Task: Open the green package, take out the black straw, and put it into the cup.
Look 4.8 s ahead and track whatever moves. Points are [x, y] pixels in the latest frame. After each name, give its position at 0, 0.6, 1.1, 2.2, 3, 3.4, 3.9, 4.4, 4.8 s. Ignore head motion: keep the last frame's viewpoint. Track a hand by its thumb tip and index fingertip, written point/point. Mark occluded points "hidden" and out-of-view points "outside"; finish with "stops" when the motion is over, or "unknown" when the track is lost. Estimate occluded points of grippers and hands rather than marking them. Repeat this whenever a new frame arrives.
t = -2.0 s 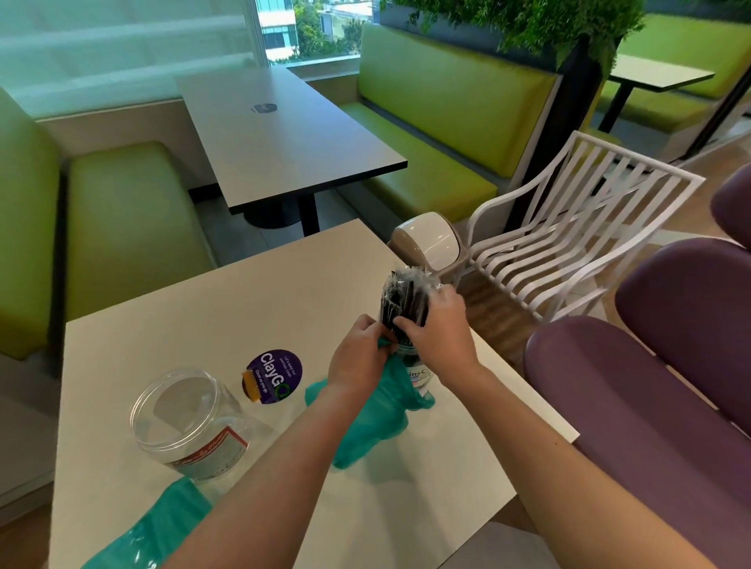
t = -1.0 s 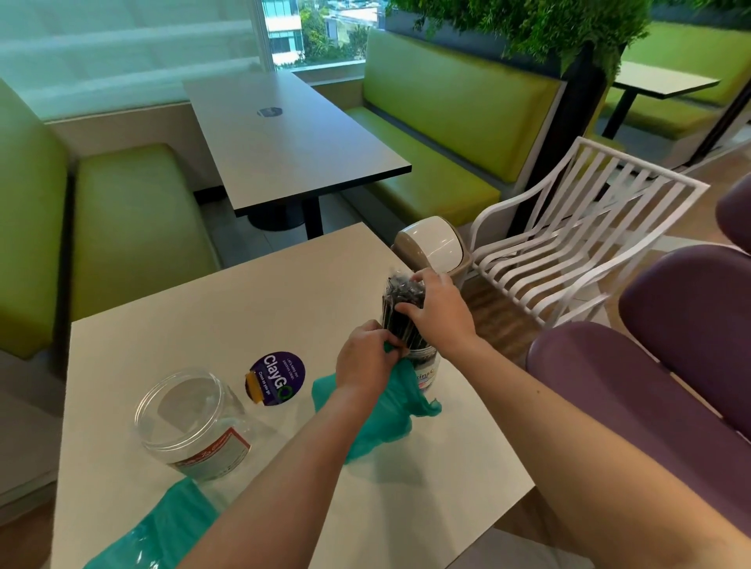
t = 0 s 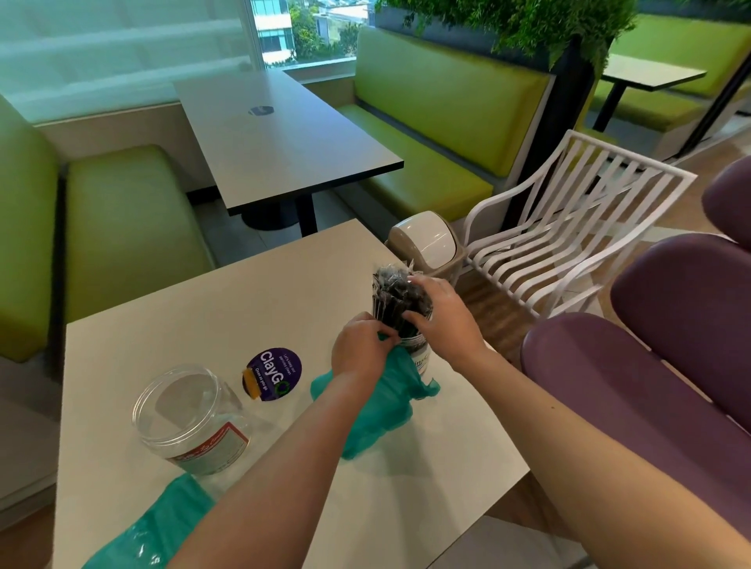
empty green plastic package: [380, 401] [382, 407] [379, 424] [384, 403] [411, 443] [384, 421] [383, 422] [392, 424] [374, 413]
left hand: [398, 334]/[394, 330] [393, 349]/[400, 331] [389, 431]/[379, 397] [372, 387]/[366, 385] [388, 438]/[378, 408] [375, 414]/[357, 381] [353, 410]/[356, 380] [390, 414]/[382, 420] [370, 410]/[371, 405]
right hand: [406, 313]/[411, 275] [368, 380]/[376, 358] [387, 376]/[385, 366] [390, 396]/[397, 382] [429, 391]/[410, 390] [393, 437]/[408, 393] [397, 410]/[397, 414] [419, 416]/[412, 404] [355, 447]/[370, 389]

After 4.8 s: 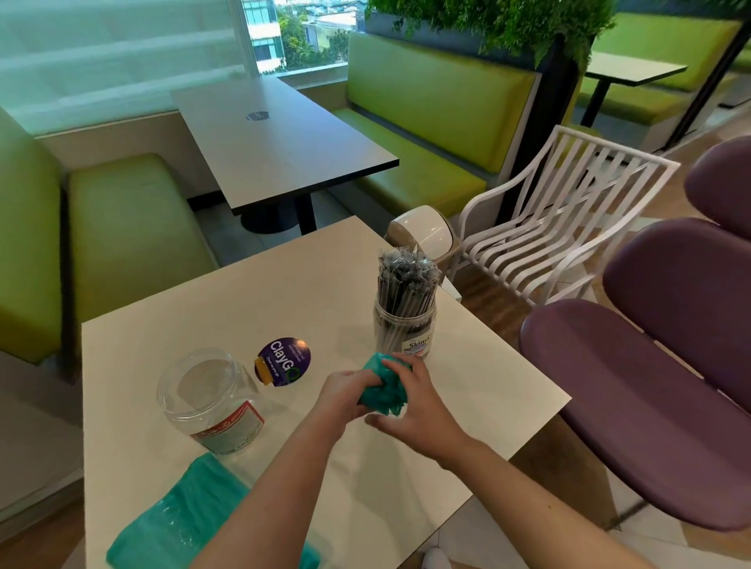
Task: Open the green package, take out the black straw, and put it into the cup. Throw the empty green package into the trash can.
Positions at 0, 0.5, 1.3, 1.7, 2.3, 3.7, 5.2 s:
empty green plastic package: [384, 385] [414, 390] [532, 345] [528, 308] [485, 254] hidden hidden
left hand: [379, 383]/[380, 380] [420, 380]/[406, 365] [526, 337]/[515, 338] [536, 307]/[518, 295] [477, 250]/[467, 249] [421, 245]/[405, 240] [422, 373]/[416, 374]
right hand: [367, 414]/[379, 363] [425, 382]/[424, 373] [546, 340]/[540, 334] [543, 304]/[541, 298] [494, 252]/[488, 241] [436, 244]/[431, 243] [449, 364]/[435, 361]

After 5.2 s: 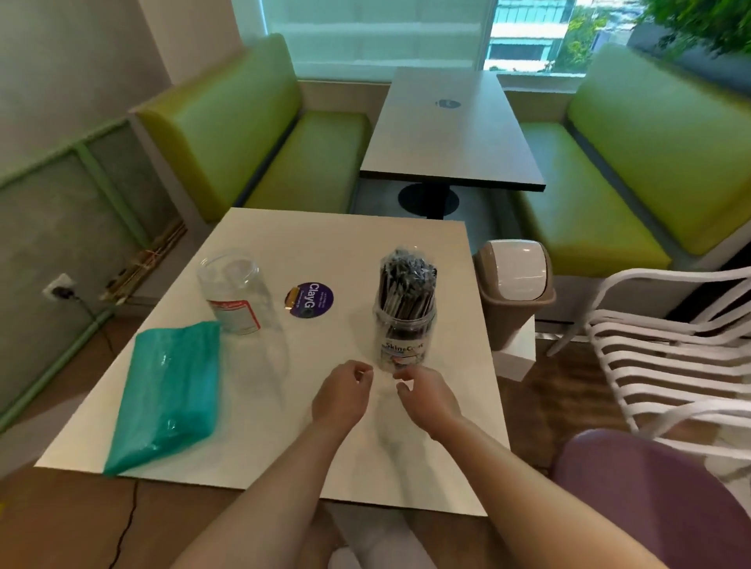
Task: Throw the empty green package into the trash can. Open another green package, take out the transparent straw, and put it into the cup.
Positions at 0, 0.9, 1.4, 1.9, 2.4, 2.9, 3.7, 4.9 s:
full green plastic package: [167, 392] [152, 388] [150, 386] [125, 351] [74, 301] [48, 299] [38, 292] [66, 298]
left hand: [369, 370]/[369, 369] [165, 364]/[159, 355] [171, 369]/[127, 361] [141, 341]/[129, 334] [113, 284]/[124, 270] [130, 295]/[142, 273] [145, 294]/[139, 252] [156, 273]/[155, 262]
right hand: [400, 380]/[395, 372] [207, 364]/[214, 359] [192, 374]/[218, 361] [184, 362]/[200, 338] [176, 300]/[184, 290] [161, 286]/[158, 258] [131, 265]/[133, 264] [212, 274]/[215, 275]

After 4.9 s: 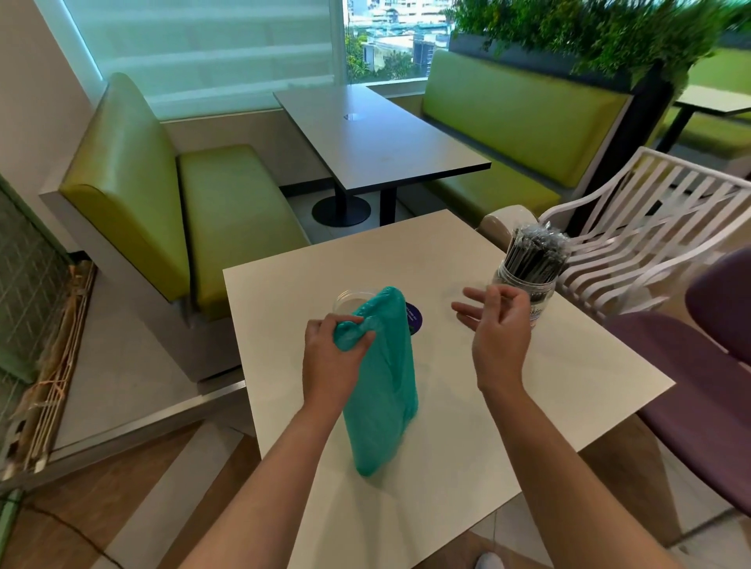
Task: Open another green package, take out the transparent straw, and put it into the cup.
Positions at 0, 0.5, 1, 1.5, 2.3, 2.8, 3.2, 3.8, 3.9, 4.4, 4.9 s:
full green plastic package: [379, 378] [408, 369] [431, 383] [425, 398] [407, 383] [405, 387] [403, 372] [396, 367] [396, 366] [397, 371] [396, 379]
left hand: [372, 328]/[360, 318] [398, 319]/[380, 309] [437, 317]/[392, 305] [415, 366]/[412, 337] [400, 375]/[378, 346] [387, 322]/[386, 319] [383, 306]/[373, 283] [372, 290]/[377, 272] [368, 294]/[388, 284] [381, 289]/[379, 288] [359, 356]/[366, 296]
right hand: [495, 287]/[489, 289] [389, 380]/[403, 350] [425, 377]/[433, 337] [457, 377]/[440, 354] [431, 326]/[429, 321] [438, 327]/[435, 324] [424, 316]/[425, 308] [445, 310]/[408, 288] [438, 304]/[407, 301] [433, 313]/[405, 311] [438, 345]/[413, 311]

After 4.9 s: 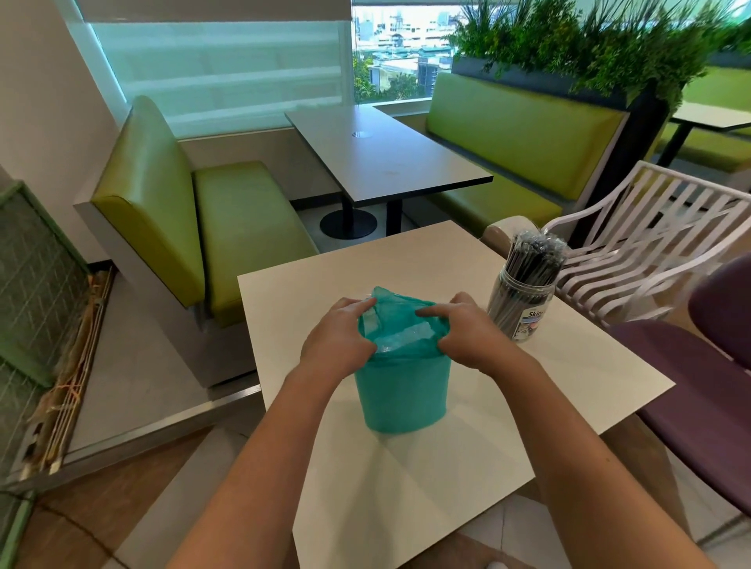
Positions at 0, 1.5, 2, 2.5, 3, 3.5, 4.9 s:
full green plastic package: [402, 368] [406, 367] [402, 365] [405, 366] [408, 376] [410, 376] [411, 389]
left hand: [368, 346]/[376, 292] [381, 337]/[373, 320] [360, 320]/[355, 314] [363, 333]/[386, 305] [370, 356]/[392, 341] [412, 350]/[384, 317] [420, 380]/[393, 334]
right hand: [442, 338]/[419, 307] [425, 315]/[425, 309] [422, 315]/[401, 307] [417, 316]/[398, 307] [422, 328]/[412, 320] [425, 321]/[411, 313] [416, 370]/[412, 335]

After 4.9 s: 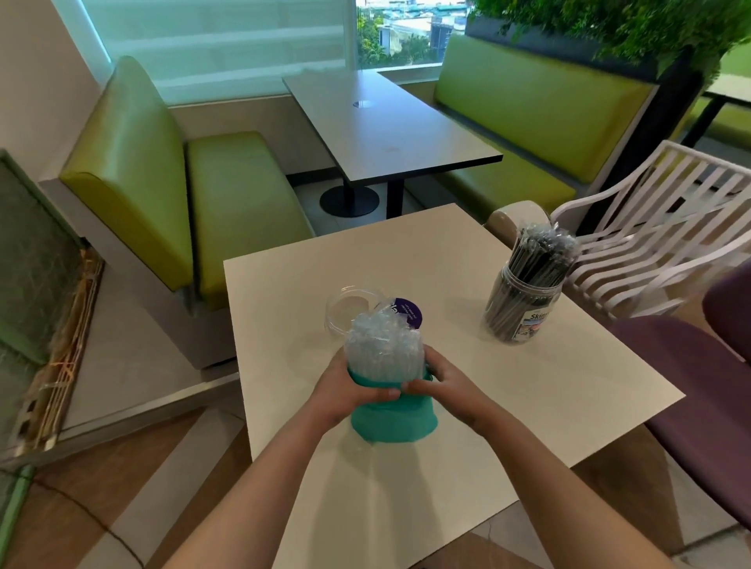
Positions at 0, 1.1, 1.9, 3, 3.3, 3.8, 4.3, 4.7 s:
full green plastic package: [393, 405] [274, 383] [267, 362] [273, 351] [276, 346] stops
bunch of transparent straws: [410, 350] [317, 328] [310, 319] [344, 263] [369, 277] [378, 297] [355, 287] [355, 295]
left hand: [403, 397]/[378, 340] [284, 355]/[261, 313] [287, 344]/[245, 280] [288, 313]/[252, 279] stops
right hand: [399, 385]/[398, 342] [302, 334]/[310, 319] [291, 322]/[299, 310] [357, 224]/[362, 229] [386, 237]/[408, 236] [375, 273]/[399, 274] [345, 253]/[365, 245] [339, 296]/[370, 269]

